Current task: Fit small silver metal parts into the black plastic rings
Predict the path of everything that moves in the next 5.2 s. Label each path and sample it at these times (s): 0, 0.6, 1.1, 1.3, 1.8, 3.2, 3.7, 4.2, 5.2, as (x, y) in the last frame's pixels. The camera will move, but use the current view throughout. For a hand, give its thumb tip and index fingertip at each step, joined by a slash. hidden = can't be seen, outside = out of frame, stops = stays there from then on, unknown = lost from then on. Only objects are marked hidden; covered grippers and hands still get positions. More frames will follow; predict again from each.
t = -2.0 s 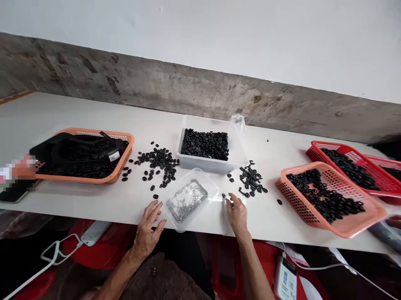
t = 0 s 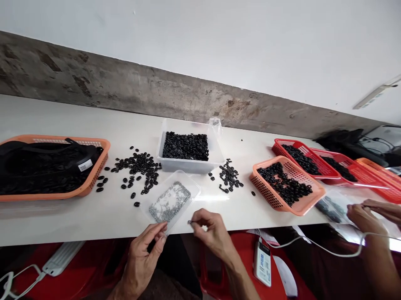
black plastic oval ring: (190, 223) (166, 225) (174, 245) (173, 242) (175, 226) (177, 206) (170, 208) (167, 210) (166, 213)
small silver metal part: hidden hidden hidden hidden hidden (169, 201) (165, 206) (164, 209) (165, 212)
left hand: (161, 236)/(166, 225) (120, 225)/(125, 220) (117, 254)/(120, 257) (139, 269)/(138, 270) (153, 209)/(156, 206) (169, 198)/(171, 203) (163, 203)/(165, 206) (160, 208)/(163, 209) (160, 211)/(164, 213)
right hand: (193, 223)/(193, 226) (169, 227)/(165, 227) (173, 241)/(172, 245) (172, 240)/(171, 243) (173, 223)/(172, 222) (175, 207)/(177, 202) (169, 211)/(169, 208) (166, 212)/(164, 211) (167, 214)/(162, 212)

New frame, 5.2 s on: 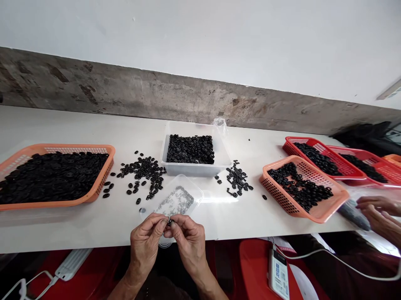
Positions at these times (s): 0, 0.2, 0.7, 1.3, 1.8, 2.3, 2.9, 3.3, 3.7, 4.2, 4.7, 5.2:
black plastic oval ring: (170, 222) (170, 222) (176, 216) (180, 213) (176, 212) (177, 219) (182, 214) (179, 222) (178, 228) (175, 229) (175, 232) (173, 234)
black plastic oval cap: hidden hidden hidden hidden (155, 209) (167, 220) (169, 223) (167, 225) (165, 229) (163, 228) (164, 231) (164, 234)
left hand: (165, 220)/(168, 222) (166, 220)/(169, 223) (146, 209)/(153, 207) (145, 187)/(144, 183) (158, 208)/(162, 207) (168, 219)/(168, 213) (172, 222)/(175, 220) (170, 227)/(170, 216) (168, 234)/(168, 218) (166, 221)/(168, 219) (165, 233)/(166, 221) (163, 237)/(165, 224)
right hand: (172, 223)/(167, 221) (171, 222)/(167, 222) (176, 215)/(175, 214) (181, 211)/(179, 211) (176, 211)/(175, 209) (177, 220)/(176, 215) (183, 215)/(182, 210) (176, 227)/(177, 217) (177, 234)/(174, 222) (176, 235)/(172, 223) (176, 237)/(172, 226) (174, 241)/(169, 228)

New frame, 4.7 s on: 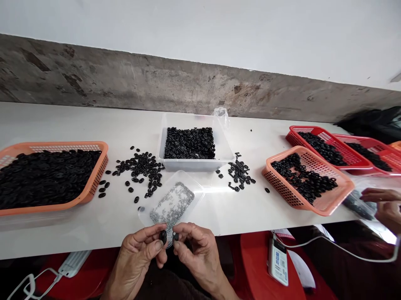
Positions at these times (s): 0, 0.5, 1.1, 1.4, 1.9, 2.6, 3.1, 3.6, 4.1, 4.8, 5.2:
black plastic oval ring: (175, 237) (173, 239) (170, 241) (168, 242) (168, 244) (169, 249) (171, 248) (171, 249) (169, 241) hidden hidden
black plastic oval cap: (163, 238) (163, 239) (163, 241) (163, 242) (164, 243) (167, 249) (169, 248) (169, 249) (167, 241) (91, 170) hidden
left hand: (163, 240)/(165, 225) (162, 243)/(164, 228) (163, 246)/(164, 229) (162, 247)/(164, 233) (164, 250)/(169, 233) (168, 247)/(173, 248) (170, 245)/(173, 263) (171, 245)/(175, 266) (170, 239)/(174, 257) (97, 170)/(95, 167) (135, 177)/(134, 172)
right hand: (176, 242)/(171, 230) (174, 246)/(169, 233) (170, 249)/(164, 238) (168, 252)/(164, 241) (168, 251)/(164, 239) (171, 256)/(171, 244) (172, 259)/(169, 239) (171, 257)/(169, 243) (169, 247)/(167, 235) (175, 234)/(171, 238) (191, 226)/(187, 229)

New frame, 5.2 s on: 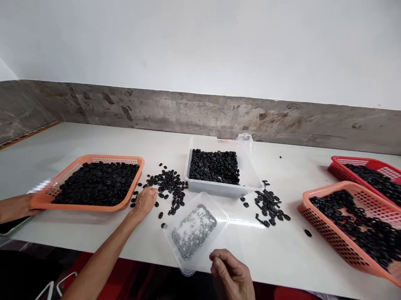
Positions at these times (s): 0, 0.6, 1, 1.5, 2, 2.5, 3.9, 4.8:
black plastic oval ring: hidden hidden (186, 185) (183, 182) (190, 226) (194, 239) (190, 254) (190, 247)
small silver metal part: hidden hidden hidden hidden (199, 227) (196, 238) (192, 252) (194, 248)
left hand: (160, 193)/(160, 189) (174, 190)/(174, 185) (190, 190)/(191, 185) (186, 183)/(186, 181) (190, 227)/(193, 231) (192, 239)/(199, 245) (192, 254)/(193, 264) (189, 244)/(192, 250)
right hand: (216, 257)/(210, 260) (219, 247)/(215, 254) (197, 223)/(194, 220) (201, 225)/(196, 226) (200, 224)/(196, 225) (197, 238)/(193, 239) (195, 250)/(192, 254) (199, 251)/(199, 231)

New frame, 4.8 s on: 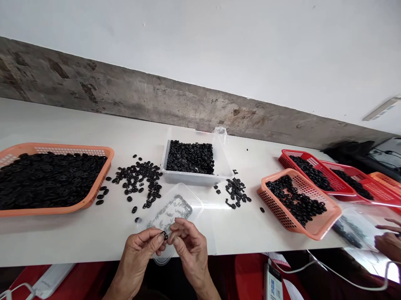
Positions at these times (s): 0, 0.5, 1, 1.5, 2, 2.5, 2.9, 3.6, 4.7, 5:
black plastic oval ring: (165, 236) (164, 240) (166, 244) (167, 236) (174, 225) (176, 224) (174, 226) (168, 234) (167, 238) (165, 239)
black plastic oval cap: (129, 198) (129, 198) (129, 198) (129, 198) (129, 198) (129, 196) (126, 195) (161, 234) (159, 245) (159, 245)
left hand: (164, 234)/(167, 239) (164, 236)/(169, 245) (167, 238)/(167, 255) (170, 232)/(171, 247) (131, 195)/(130, 192) (133, 197)/(132, 193) (132, 192)/(131, 191) (162, 235)/(164, 229) (160, 249)/(160, 236) (159, 250)/(158, 236)
right hand: (174, 239)/(175, 220) (178, 240)/(170, 238) (173, 251)/(163, 244) (168, 237)/(169, 242) (175, 224)/(177, 228) (176, 221)/(175, 220) (175, 223)/(173, 221) (172, 231)/(169, 229) (171, 237)/(168, 233) (168, 238)/(165, 236)

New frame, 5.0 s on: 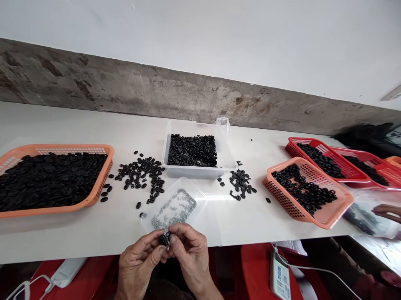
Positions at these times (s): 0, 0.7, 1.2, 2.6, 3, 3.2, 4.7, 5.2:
black plastic oval ring: (168, 235) (168, 240) (166, 242) (167, 256) (169, 262) (168, 263) (170, 258) (165, 258)
black plastic oval cap: (163, 240) (164, 241) (162, 244) (163, 256) (165, 263) (163, 264) (165, 258) (159, 260)
left hand: (163, 245)/(162, 232) (166, 247)/(165, 234) (168, 244)/(171, 241) (168, 251)/(175, 260) (171, 258)/(175, 279) (170, 260)/(174, 283) (174, 256)/(175, 279) (165, 252)/(170, 272)
right hand: (171, 234)/(168, 232) (172, 239)/(169, 236) (169, 242)/(169, 244) (170, 260)/(168, 245) (170, 268)/(171, 252) (170, 269)/(172, 254) (171, 264)/(177, 254) (169, 255)/(168, 248)

